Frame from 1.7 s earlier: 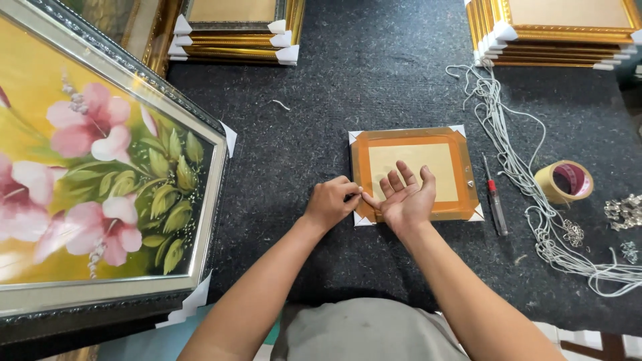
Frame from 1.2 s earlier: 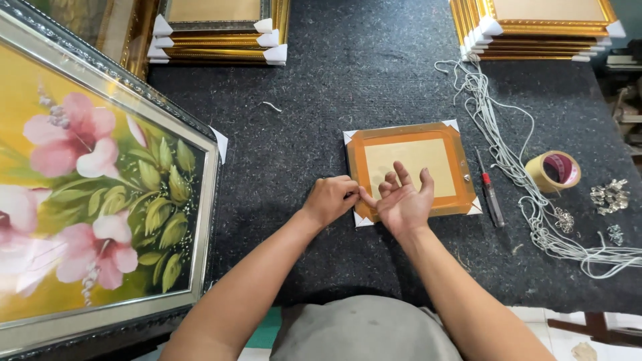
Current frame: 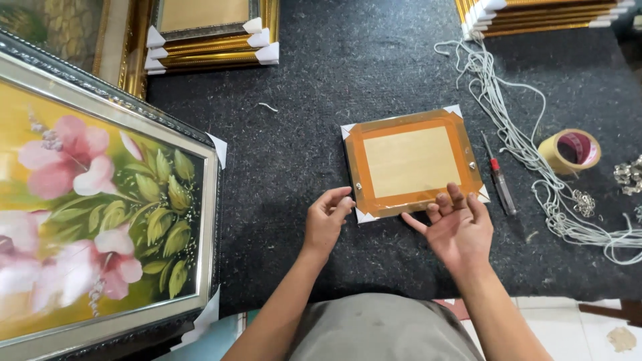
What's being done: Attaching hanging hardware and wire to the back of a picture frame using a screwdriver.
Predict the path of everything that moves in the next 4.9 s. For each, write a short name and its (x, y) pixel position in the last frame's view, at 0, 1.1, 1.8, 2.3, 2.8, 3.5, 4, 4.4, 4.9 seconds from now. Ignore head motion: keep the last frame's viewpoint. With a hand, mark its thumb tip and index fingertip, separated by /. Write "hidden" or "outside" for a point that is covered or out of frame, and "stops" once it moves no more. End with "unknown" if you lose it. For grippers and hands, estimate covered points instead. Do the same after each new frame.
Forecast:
single length of white cord: hidden hidden outside (601, 179) (477, 164) (551, 196) (635, 200) (506, 207) (594, 208)
bundle of white cords: (534, 162) (563, 186) outside outside (564, 177) (633, 180) (568, 195) (566, 188) (546, 173)
left hand: (349, 200)/(349, 189) (545, 231)/(546, 226) outside (544, 129)/(545, 125) (375, 132)/(379, 124) (577, 155)/(578, 152) outside (576, 218)/(569, 199) outside
right hand: (472, 193)/(454, 185) (622, 253)/(634, 251) outside outside (619, 190)/(615, 189) (564, 215)/(573, 173) outside outside (622, 215)/(600, 205)

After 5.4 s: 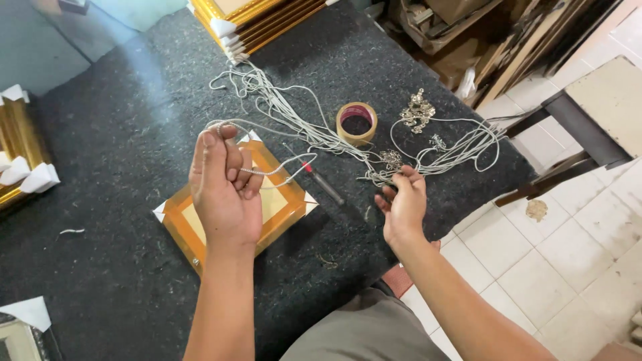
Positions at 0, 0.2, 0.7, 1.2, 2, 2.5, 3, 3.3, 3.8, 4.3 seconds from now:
single length of white cord: (269, 172) (251, 210) (177, 237) (208, 253) (176, 297) (160, 312) (157, 312) (159, 315) (165, 310) (202, 259)
left hand: (210, 135)/(232, 132) (211, 170)/(239, 172) (131, 256)/(158, 260) (162, 276)/(178, 291) (121, 277)/(123, 248) (136, 296)/(143, 302) (155, 295)/(153, 326) (127, 298)/(128, 278) (116, 295)/(125, 284) (136, 272)/(135, 266)
right hand: (395, 179)/(403, 171) (319, 183)/(290, 196) (208, 201)/(205, 203) (250, 164)/(239, 165) (168, 260)/(162, 249) (149, 293)/(160, 294) (157, 276)/(161, 271) (157, 284)/(158, 275) (163, 285)/(163, 279) (189, 192)/(182, 186)

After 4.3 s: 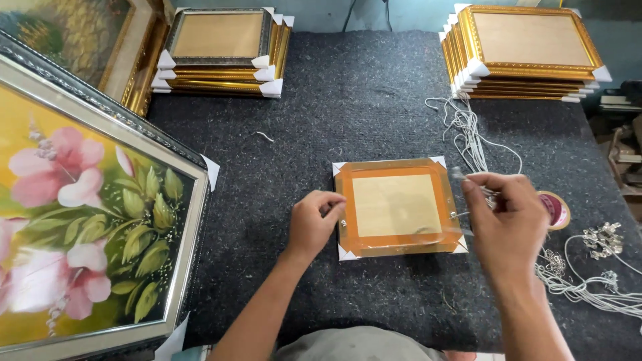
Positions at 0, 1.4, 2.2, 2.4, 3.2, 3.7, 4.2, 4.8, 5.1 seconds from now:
single length of white cord: (421, 236) (432, 222) stops
left hand: (343, 205)/(344, 201) (341, 227)/(341, 223) (342, 227)/(339, 225) (342, 228)/(340, 224) (343, 225)/(341, 225) (343, 227)/(341, 226) (339, 228)/(342, 223) (341, 224)/(344, 219) (334, 214)/(336, 210)
right hand: (467, 185)/(471, 179) (354, 229)/(358, 231) (350, 231)/(356, 231) (350, 230)/(357, 231) (350, 229)/(354, 229) stops

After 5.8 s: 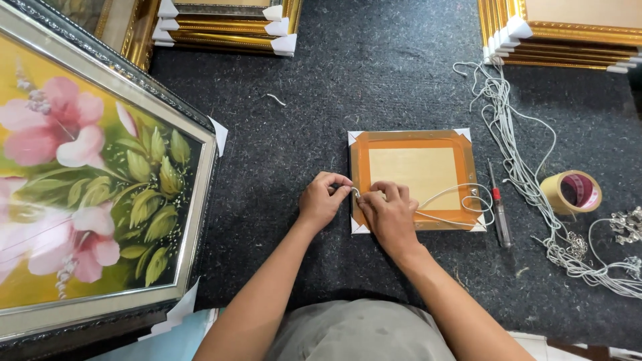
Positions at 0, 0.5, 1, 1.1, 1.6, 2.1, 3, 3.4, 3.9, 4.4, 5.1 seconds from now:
single length of white cord: (446, 200) (446, 200) (446, 200) (446, 199) (444, 199) (445, 199) (443, 199) (443, 199) (440, 202) (440, 202) (406, 202)
left hand: (348, 188)/(350, 185) (355, 189)/(355, 185) (358, 202)/(359, 196) (358, 203)/(358, 195) (354, 201)/(353, 195) (354, 201)/(353, 195) (353, 197)/(356, 188) (353, 196)/(356, 193) (341, 201)/(346, 182) (343, 192)/(347, 190) (349, 180)/(354, 187)
right hand: (362, 204)/(364, 201) (380, 191)/(380, 185) (369, 188)/(367, 183) (368, 190)/(365, 184) (363, 208)/(363, 187) (362, 207)/(362, 187) (360, 202)/(362, 183) (361, 203)/(363, 183) (364, 203)/(362, 189) (372, 203)/(367, 193) (430, 211)/(434, 196)

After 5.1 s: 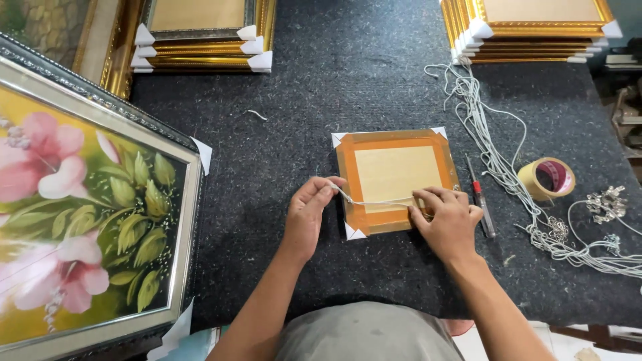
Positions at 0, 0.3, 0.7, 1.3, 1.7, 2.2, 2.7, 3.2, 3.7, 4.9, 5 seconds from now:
small picture frame with orange-taped backing: (398, 180) (398, 181) (398, 181) (398, 181) (398, 181) (397, 184) (392, 175) (378, 161) (379, 164) (362, 167) (362, 167)
single length of white cord: (388, 203) (390, 203) (395, 211) (387, 209) (387, 208) (385, 193) (414, 163) (464, 158) (466, 168) (410, 217) (407, 217)
left hand: (329, 186)/(335, 193) (336, 179)/(340, 183) (371, 200)/(371, 193) (373, 195)/(373, 192) (378, 199)/(380, 195) (371, 218)/(361, 180) (358, 223)/(345, 174) (342, 206)/(330, 158) (332, 188)/(333, 191) (395, 179)/(401, 173) (406, 178)/(418, 171)
right hand: (413, 209)/(416, 194) (427, 199)/(425, 190) (424, 196)/(425, 195) (407, 184)/(393, 186) (381, 200)/(380, 184) (390, 190)/(389, 184) (458, 140)/(457, 141) (567, 109)/(562, 117) (560, 120)/(555, 128) (439, 167)/(447, 160) (437, 173)/(440, 171)

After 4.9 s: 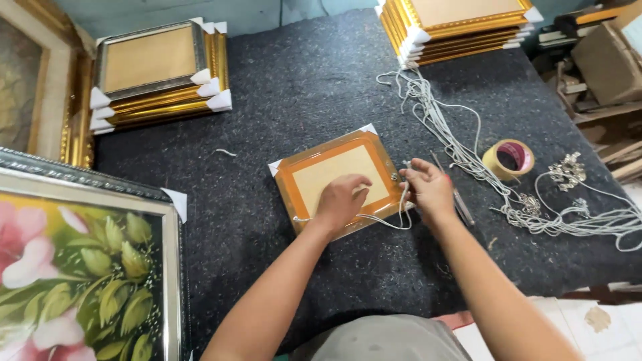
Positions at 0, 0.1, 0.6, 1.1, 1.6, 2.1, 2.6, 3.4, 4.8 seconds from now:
left hand: (366, 191)/(371, 184) (377, 188)/(387, 179) (391, 178)/(389, 181) (392, 176)/(393, 174) stops
right hand: (405, 171)/(412, 163) (405, 176)/(409, 174) (411, 180)/(414, 179) (406, 180)/(413, 172) (400, 187)/(411, 177) (393, 189)/(401, 178) (393, 186)/(405, 174) (398, 183)/(405, 171) (399, 181)/(407, 171)

